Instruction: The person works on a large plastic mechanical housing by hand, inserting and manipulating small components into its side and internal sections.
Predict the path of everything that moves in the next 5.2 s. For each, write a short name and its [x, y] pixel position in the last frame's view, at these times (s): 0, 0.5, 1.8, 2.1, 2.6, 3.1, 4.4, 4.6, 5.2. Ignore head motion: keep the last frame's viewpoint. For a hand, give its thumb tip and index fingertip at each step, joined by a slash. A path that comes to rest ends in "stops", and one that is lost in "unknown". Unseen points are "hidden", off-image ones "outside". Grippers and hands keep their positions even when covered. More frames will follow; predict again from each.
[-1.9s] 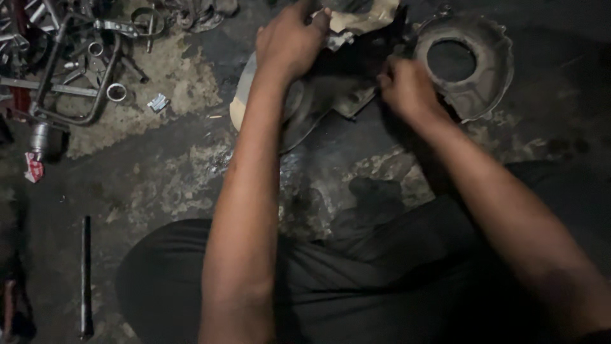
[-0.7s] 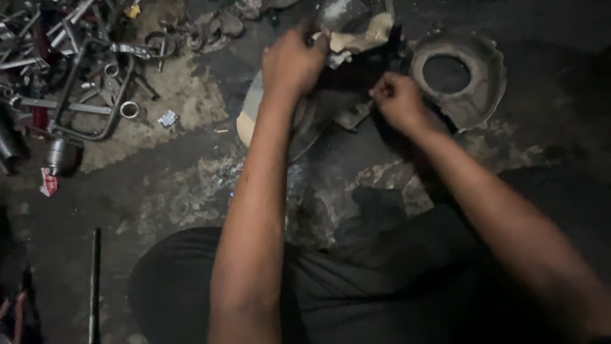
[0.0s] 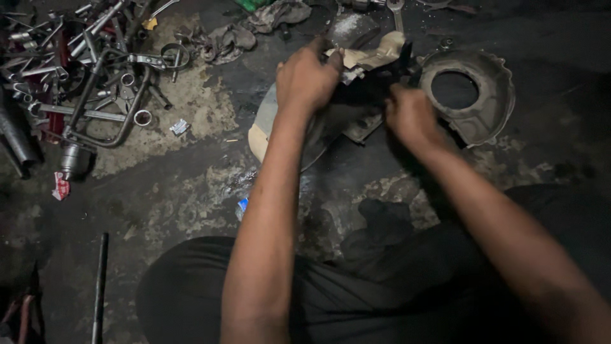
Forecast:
small thin metal tool: hidden hidden [406, 92] [415, 79] [418, 74] hidden [410, 101] [410, 103] [392, 106]
right hand: [389, 102]/[392, 95] [391, 99]/[395, 94] [408, 93]/[414, 91] [424, 84]/[433, 78] [426, 83]/[432, 77] [425, 94]/[430, 87] [417, 103]/[420, 97] [416, 104]/[420, 99] [399, 105]/[402, 105]

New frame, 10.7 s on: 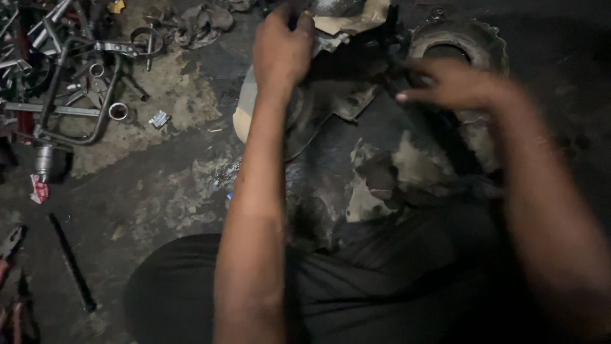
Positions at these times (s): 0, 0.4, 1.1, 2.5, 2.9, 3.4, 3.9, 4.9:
dark angular plastic cover: [415, 177] [422, 183] [527, 34] [494, 30] stops
left hand: [305, 14]/[298, 5] [308, 14]/[298, 10] [306, 10]/[297, 8] [304, 5]/[299, 22] [304, 3]/[296, 9] outside outside outside
right hand: [402, 105]/[407, 61] [446, 203]/[424, 130] outside [402, 99]/[408, 90] [411, 102]/[402, 92] [408, 114]/[409, 97] [405, 100]/[409, 88] [397, 102]/[397, 94]

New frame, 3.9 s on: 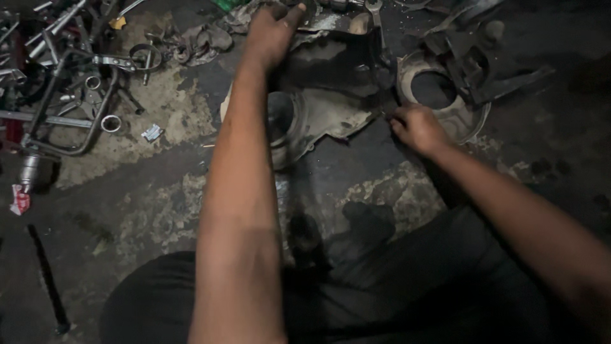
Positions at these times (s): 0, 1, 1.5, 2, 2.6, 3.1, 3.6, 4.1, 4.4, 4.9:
large grey-beige plastic housing: [307, 93] [307, 95] [307, 95] [306, 97] [309, 98] [310, 94] [313, 97] [305, 102] [275, 91] [258, 87]
small thin metal tool: [386, 116] hidden hidden hidden hidden hidden hidden [397, 105] [425, 75] [430, 73]
left hand: [301, 8]/[292, 7] [300, 16]/[287, 17] [301, 22]/[288, 27] [303, 27]/[292, 27] [304, 25]/[292, 25] [306, 28]/[295, 29] [307, 34]/[300, 25] [287, 32]/[275, 27] [194, 39]/[208, 47] [227, 97]/[188, 80]
right hand: [393, 124]/[396, 113] [386, 125]/[386, 119] [391, 122]/[389, 118] [387, 122]/[387, 120] [382, 131]/[381, 119] [388, 123]/[383, 116] [386, 121]/[381, 112] [405, 105]/[408, 97] [432, 80]/[430, 78] [435, 79]/[437, 78]

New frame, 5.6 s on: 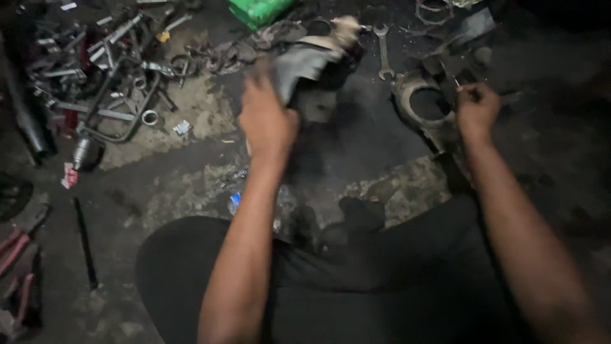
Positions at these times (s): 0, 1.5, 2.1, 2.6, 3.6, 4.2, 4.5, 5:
large grey-beige plastic housing: [304, 84] [271, 112] [276, 111] [273, 109] [273, 109] [273, 109] [278, 115] [298, 102]
small thin metal tool: [457, 84] [388, 104] [382, 109] [378, 113] hidden [389, 115] [391, 115] [378, 134]
dark cloth rag: [362, 214] [362, 214] [362, 214] [360, 211] [356, 176] [377, 180] stops
left hand: [286, 114]/[266, 75] [272, 128]/[263, 117] [299, 145]/[287, 130] [369, 221]/[368, 215] [347, 146]/[347, 143] [318, 109]/[309, 106] [286, 142]/[268, 148] [302, 145]/[282, 141]
right hand: [462, 90]/[462, 92] [395, 112]/[398, 105] [380, 122]/[371, 108] [383, 120]/[382, 106] [370, 151]/[367, 148] [401, 115]/[398, 112] [400, 118]/[398, 111] [384, 138]/[383, 127]

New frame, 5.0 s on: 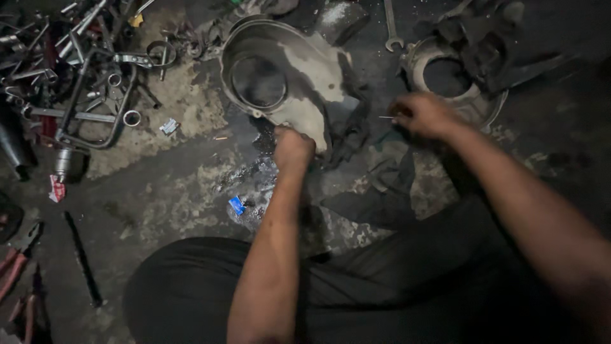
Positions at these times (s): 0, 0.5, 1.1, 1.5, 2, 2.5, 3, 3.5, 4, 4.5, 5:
large grey-beige plastic housing: [293, 88] [310, 87] [316, 90] [319, 90] [315, 88] [313, 93] [319, 89] stops
small thin metal tool: [388, 118] hidden hidden hidden hidden [385, 122] [384, 139] [384, 139] [384, 140] [395, 124] hidden
left hand: [303, 137]/[280, 133] [304, 138]/[287, 130] [302, 136]/[288, 126] [302, 138]/[285, 120] [304, 135]/[286, 121] [305, 138]/[284, 122] [308, 136]/[287, 116] [309, 137]/[286, 115] [310, 136]/[288, 115] [307, 136]/[288, 118] [309, 134]/[292, 122]
right hand: [395, 122]/[393, 109] [382, 132]/[381, 118] [385, 138]/[379, 128] [394, 124]/[403, 115] [402, 129]/[410, 121] [391, 127]/[398, 117] [391, 135]/[398, 130] [393, 133]/[402, 129] [401, 131]/[403, 129] [402, 123]/[409, 119] [394, 129]/[403, 124]

